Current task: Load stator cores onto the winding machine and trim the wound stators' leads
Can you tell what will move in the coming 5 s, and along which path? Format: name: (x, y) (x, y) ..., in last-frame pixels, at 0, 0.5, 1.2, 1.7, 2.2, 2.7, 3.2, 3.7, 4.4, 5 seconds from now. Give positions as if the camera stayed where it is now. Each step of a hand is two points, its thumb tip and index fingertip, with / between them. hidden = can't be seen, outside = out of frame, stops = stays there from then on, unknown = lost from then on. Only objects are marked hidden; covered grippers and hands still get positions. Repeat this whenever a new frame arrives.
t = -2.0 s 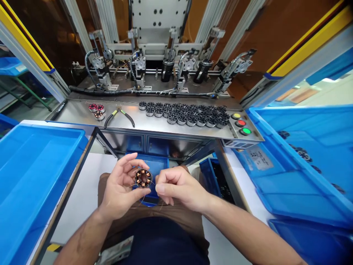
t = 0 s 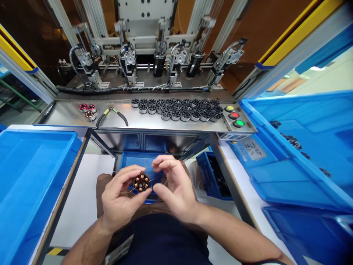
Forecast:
copper-wound stator: (141, 183) (140, 183) (137, 183) (135, 188) (135, 186) (139, 192) (140, 190) (141, 180) (142, 185) (143, 184)
left hand: (147, 190)/(140, 173) (148, 190)/(140, 174) (144, 190)/(137, 172) (143, 197)/(137, 176) (143, 196)/(137, 175) (146, 205)/(148, 181) (151, 199)/(136, 178) (135, 189)/(142, 174) (130, 202)/(127, 185) (144, 202)/(142, 180)
right hand: (152, 184)/(157, 172) (154, 172)/(156, 175) (150, 181)/(151, 186) (151, 187)/(148, 187) (151, 199)/(149, 192) (147, 211)/(145, 206) (157, 190)/(150, 192) (154, 183)/(150, 186) (155, 178)/(153, 187) (156, 180)/(155, 190)

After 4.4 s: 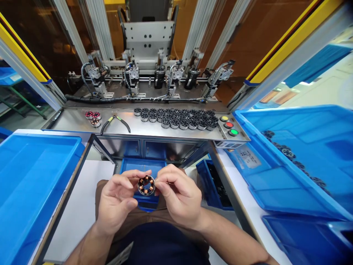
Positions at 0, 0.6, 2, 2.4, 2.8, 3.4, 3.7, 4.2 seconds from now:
copper-wound stator: (146, 185) (146, 185) (148, 189) (148, 188) (144, 194) (133, 186) (136, 199) (139, 190)
left hand: (135, 201)/(132, 185) (147, 202)/(145, 182) (148, 196)/(155, 186) (149, 197)/(153, 184) (123, 193)/(134, 176) (130, 201)/(125, 183) (130, 179)/(149, 204) (118, 180)/(133, 177)
right hand: (157, 180)/(156, 188) (159, 182)/(157, 191) (163, 204)/(173, 165) (158, 194)/(156, 189) (156, 187)/(153, 194) (150, 181)/(147, 189) (146, 194)/(144, 199) (148, 182)/(149, 189)

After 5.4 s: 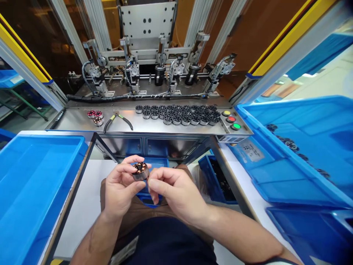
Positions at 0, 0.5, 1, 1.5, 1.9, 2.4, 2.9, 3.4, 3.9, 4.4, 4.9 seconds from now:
copper-wound stator: (141, 172) (146, 177) (152, 180) (149, 180) (152, 182) (146, 185) (114, 172) (104, 180) (119, 172) (130, 176) (133, 177)
green and black cutting pliers: (117, 119) (117, 119) (117, 119) (117, 119) (117, 119) (117, 119) (117, 119) (110, 113) (162, 209) (161, 200) (157, 200)
left hand: (146, 184)/(136, 171) (149, 192)/(136, 168) (155, 190)/(151, 168) (154, 190)/(150, 171) (148, 188)/(156, 173) (145, 194)/(151, 180) (119, 180)/(114, 164) (103, 181)/(101, 172) (124, 178)/(118, 163) (134, 182)/(129, 166) (137, 184)/(133, 168)
right hand: (148, 181)/(152, 190) (155, 179)/(141, 178) (158, 194)/(155, 177) (167, 178)/(169, 184) (161, 183)/(167, 190) (159, 191)/(163, 183) (125, 133)/(130, 128) (118, 112)/(122, 111) (170, 221)/(163, 206) (166, 214)/(153, 188) (163, 213)/(146, 188)

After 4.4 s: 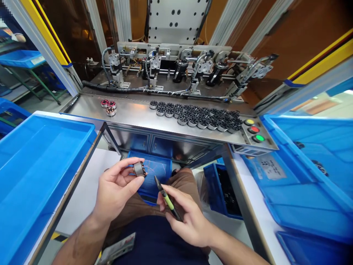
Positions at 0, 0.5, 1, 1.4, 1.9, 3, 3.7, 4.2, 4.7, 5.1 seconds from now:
left hand: (142, 177)/(140, 160) (146, 180)/(143, 163) (140, 177)/(141, 165) (140, 181)/(142, 172) (141, 184)/(143, 175) (143, 179)/(142, 161) (144, 177)/(143, 161) (139, 183)/(139, 169) (136, 185)/(139, 177) (137, 186)/(136, 184)
right hand: (169, 214)/(160, 186) (167, 213)/(154, 185) (169, 212)/(156, 184) (169, 213)/(154, 182) (169, 214)/(154, 185) (167, 211)/(154, 180) (167, 208)/(156, 182) (177, 220)/(162, 187) (180, 232)/(161, 191) (174, 230)/(157, 190)

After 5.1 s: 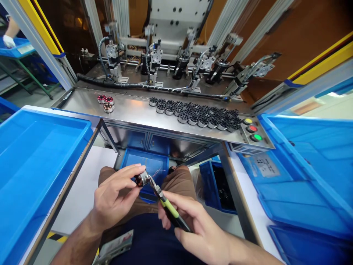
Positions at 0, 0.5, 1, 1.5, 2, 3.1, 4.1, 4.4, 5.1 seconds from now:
copper-wound stator: (142, 179) (142, 178) (119, 177) (36, 157) (36, 129) (26, 127) stops
green and black cutting pliers: (168, 205) (168, 203) (161, 174) (124, 108) (122, 108) (125, 107) (120, 102) (135, 105) (135, 105)
copper-wound stator: (108, 107) (108, 107) (108, 107) (108, 107) (108, 107) (108, 107) (98, 108) (92, 104) (150, 176)
left hand: (137, 187)/(137, 186) (138, 187)/(137, 186) (119, 184)/(107, 166) (39, 153)/(27, 150) (36, 125)/(29, 125) (54, 191)/(51, 188) (103, 107)/(99, 101) (102, 104)/(96, 97) (149, 183)/(135, 163)
right hand: (176, 232)/(159, 192) (174, 231)/(155, 213) (163, 186)/(152, 163) (129, 115)/(131, 110) (126, 114)/(130, 108) (126, 112)/(128, 107) (118, 114)/(119, 104) (112, 161)/(108, 150) (167, 180)/(170, 186)

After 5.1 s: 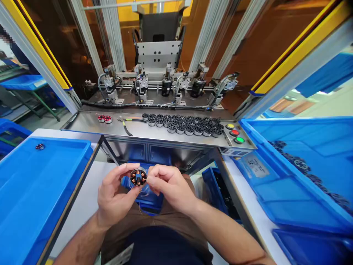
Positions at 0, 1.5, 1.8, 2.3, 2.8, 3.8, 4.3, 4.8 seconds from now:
copper-wound stator: (138, 177) (148, 184) (146, 184) (146, 186) (146, 189) stops
left hand: (141, 186)/(125, 166) (147, 194)/(139, 167) (148, 194)/(146, 173) (152, 194)/(147, 175) (150, 196)/(146, 178) (147, 199)/(144, 180) (147, 200)/(146, 181) (151, 199)/(150, 179)
right hand: (149, 178)/(156, 186) (150, 193)/(160, 186) (157, 181)/(162, 188) (155, 190)/(159, 191) (156, 183)/(159, 183) (155, 187)/(155, 195) (154, 191)/(151, 193) (152, 207)/(148, 186)

